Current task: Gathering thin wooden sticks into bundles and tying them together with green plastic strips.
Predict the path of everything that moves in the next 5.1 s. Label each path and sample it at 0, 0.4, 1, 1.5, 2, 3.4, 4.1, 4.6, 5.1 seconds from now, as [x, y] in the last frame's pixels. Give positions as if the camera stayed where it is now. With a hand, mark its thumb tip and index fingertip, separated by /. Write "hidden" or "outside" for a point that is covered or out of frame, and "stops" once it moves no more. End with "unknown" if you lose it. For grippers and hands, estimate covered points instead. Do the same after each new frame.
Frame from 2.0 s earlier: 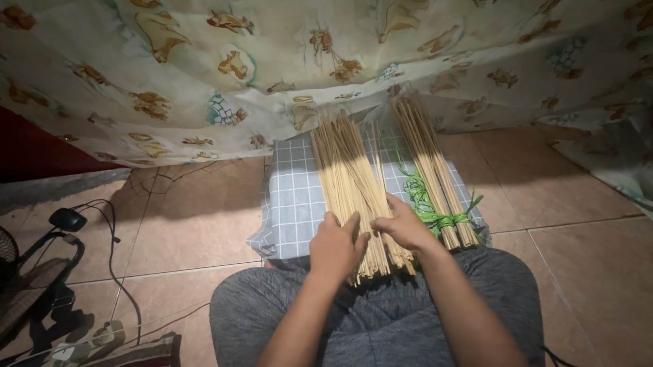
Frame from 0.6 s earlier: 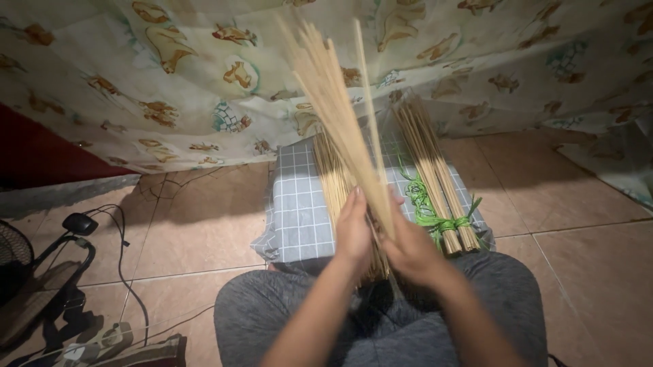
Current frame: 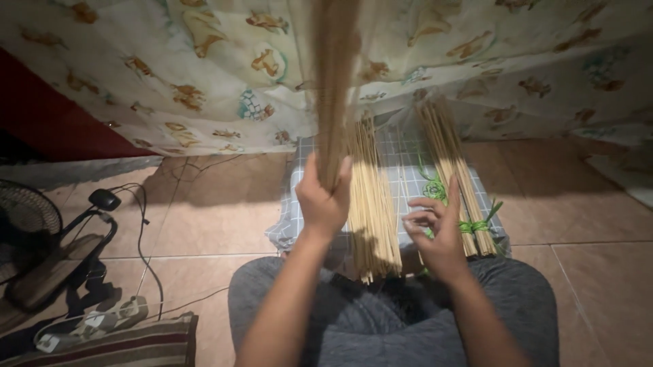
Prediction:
bundle of thin wooden sticks: [333, 107] [312, 121] [315, 120] [312, 146] [312, 154] [336, 136] [281, 127] [298, 130] [325, 143]
green plastic strip: [433, 186] [433, 186] [433, 186] [433, 186] [433, 186] [433, 186] [435, 175] [443, 160] [393, 207]
left hand: [348, 155]/[342, 164] [333, 176]/[331, 186] [338, 187]/[336, 195] [343, 199]/[347, 209] [350, 205]/[364, 204] [351, 191]/[349, 211] [333, 180]/[338, 185] [334, 181]/[338, 188] [371, 194]/[371, 187]
right hand: [407, 224]/[456, 178] [378, 240]/[384, 231] [379, 235]/[384, 230] [400, 234]/[400, 224] [373, 255]/[370, 237] [364, 230]/[369, 217] [428, 175]/[434, 167] [449, 141]/[436, 135] [415, 191]/[408, 177]

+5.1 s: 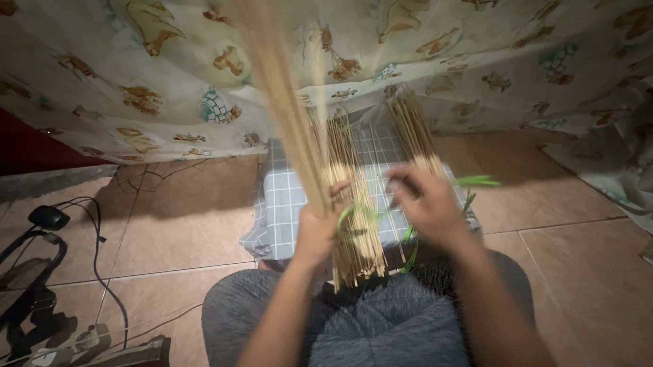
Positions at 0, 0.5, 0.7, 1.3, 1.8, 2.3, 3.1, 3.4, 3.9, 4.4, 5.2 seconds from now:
bundle of thin wooden sticks: [298, 143] [324, 145] [300, 146] [251, 152] [273, 142] [312, 139] [397, 139] [391, 128] [290, 125] [227, 151] [251, 143]
green plastic strip: [372, 211] [375, 227] [373, 216] [401, 201] [382, 216] [414, 222] [429, 233] [433, 240] [436, 235] [427, 244] [428, 258]
left hand: [349, 196]/[349, 188] [370, 223]/[365, 215] [344, 222]/[344, 217] [305, 203]/[306, 201] [313, 206]/[309, 207] [333, 216]/[330, 216] [378, 254]/[373, 243] [360, 227]/[358, 224] [326, 191]/[323, 208] [293, 190]/[308, 221] [334, 196]/[345, 239]
right hand: [394, 190]/[386, 175] [395, 200]/[393, 194] [462, 175]/[462, 166] [599, 180]/[602, 178] unknown

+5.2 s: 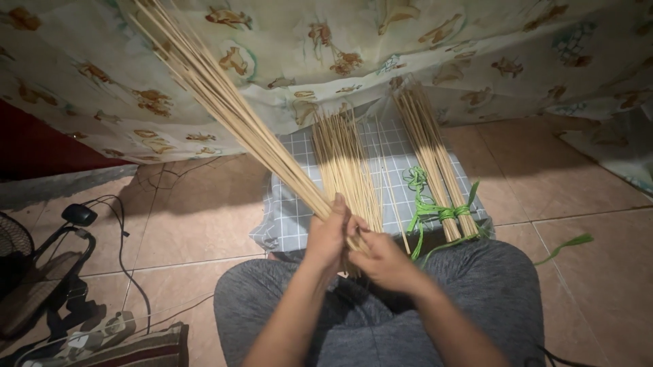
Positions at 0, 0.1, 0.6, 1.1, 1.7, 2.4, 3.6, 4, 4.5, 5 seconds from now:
bundle of thin wooden sticks: [260, 143] [259, 144] [249, 183] [292, 239] [280, 243] [278, 248] [225, 256] [220, 259] [242, 267] [244, 260]
green plastic strip: [434, 250] [434, 250] [436, 250] [422, 226] [397, 224] [366, 198] [405, 253] [368, 231] [388, 254] [410, 281]
left hand: [339, 190]/[350, 231] [338, 193]/[349, 230] [332, 248]/[354, 206] [345, 248]/[352, 222] [353, 263]/[354, 254] [393, 227]/[359, 242] [367, 270]/[358, 260] [343, 234]/[337, 236] [362, 249]/[355, 246] [387, 271]/[371, 271]
right hand: [351, 257]/[350, 252] [350, 257]/[349, 255] [368, 260]/[368, 257] [469, 199]/[401, 180] [411, 212]/[401, 199] [421, 226]/[398, 232] [403, 196]/[394, 188] [408, 290]/[396, 285] [397, 286]/[391, 280] [411, 206]/[412, 212]

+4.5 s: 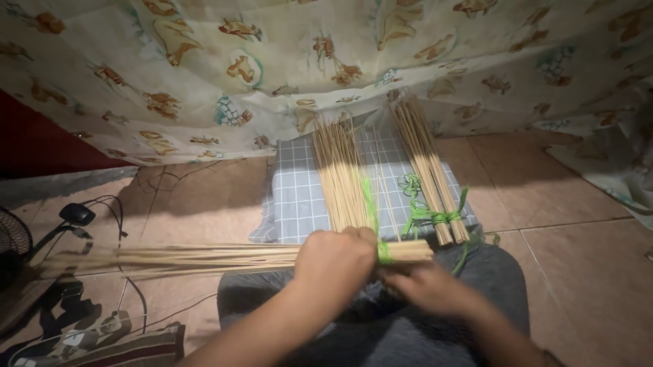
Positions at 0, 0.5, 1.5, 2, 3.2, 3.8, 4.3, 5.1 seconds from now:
bundle of thin wooden sticks: [245, 258] [246, 252] [251, 251] [243, 250] [256, 249] [286, 261] [348, 298] [358, 293]
green plastic strip: [383, 251] [403, 270] [392, 267] [385, 264] [408, 270] [374, 243] [382, 241] [386, 229]
left hand: [359, 243]/[352, 240] [381, 266]/[367, 266] [368, 246]/[359, 248] [363, 240]/[352, 245] [387, 247]/[373, 251] [379, 260]/[355, 213] [377, 244]/[383, 225] [379, 228]/[375, 225]
right hand: [390, 281]/[385, 276] [406, 202]/[407, 208] [398, 229]/[392, 229] [421, 265]/[416, 271] [412, 244]/[408, 244] [392, 263]/[388, 263] [387, 249]/[388, 255] [405, 230]/[389, 214]

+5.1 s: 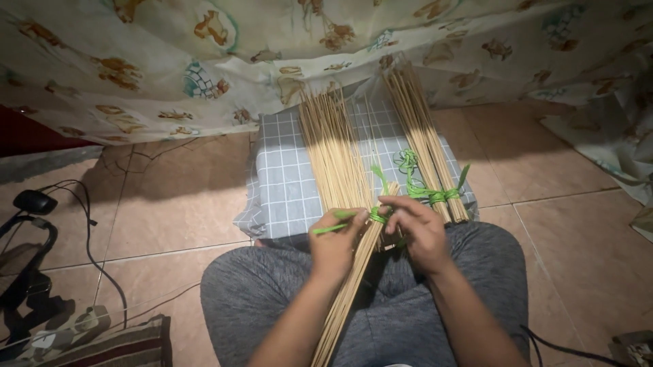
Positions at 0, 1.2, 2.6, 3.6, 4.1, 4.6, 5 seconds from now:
green plastic strip: [377, 214] [364, 225] [377, 215] [388, 206] [368, 215] [363, 217] [364, 223]
left hand: [371, 214]/[366, 211] [365, 200]/[397, 171] [379, 227]/[378, 220] [373, 218]/[378, 213] [369, 227]/[369, 223] [361, 218]/[364, 222] [364, 224]/[364, 224]
right hand: [399, 215]/[380, 198] [365, 215]/[363, 216] [372, 209]/[371, 209] [378, 203]/[373, 203] [378, 218]/[384, 184] [366, 226]/[364, 218] [378, 223]/[380, 239]

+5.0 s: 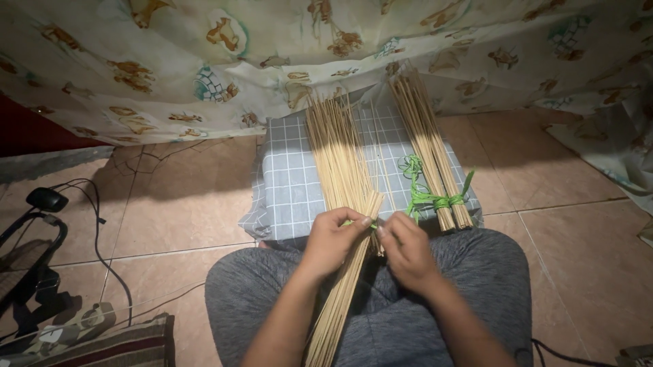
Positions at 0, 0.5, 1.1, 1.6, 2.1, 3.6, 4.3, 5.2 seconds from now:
bundle of thin wooden sticks: [344, 285] [344, 285] [351, 288] [501, 145] [463, 130] [442, 150] stops
bunch of loose wooden sticks: [341, 171] [341, 171] [341, 171] [341, 171] [341, 171] [351, 170] [343, 175] [359, 154]
green plastic strip: [369, 224] [365, 225] [374, 228] [433, 223] [484, 219] [463, 190] stops
single thin wooden stick: [385, 171] [385, 171] [385, 171] [385, 171] [385, 171] [385, 171] [389, 172] [316, 164]
left hand: [369, 225]/[368, 226] [356, 220]/[353, 222] [357, 218]/[356, 219] [282, 196]/[284, 188] [309, 202]/[306, 199] [362, 221]/[335, 204] [353, 223]/[328, 207] [365, 233]/[359, 217]
right hand: [383, 225]/[384, 241] [389, 228]/[394, 247] [370, 250]/[364, 242] [536, 227]/[547, 201] [459, 178]/[470, 157] [367, 234]/[366, 209] [390, 217]/[394, 206] [371, 231]/[366, 215]

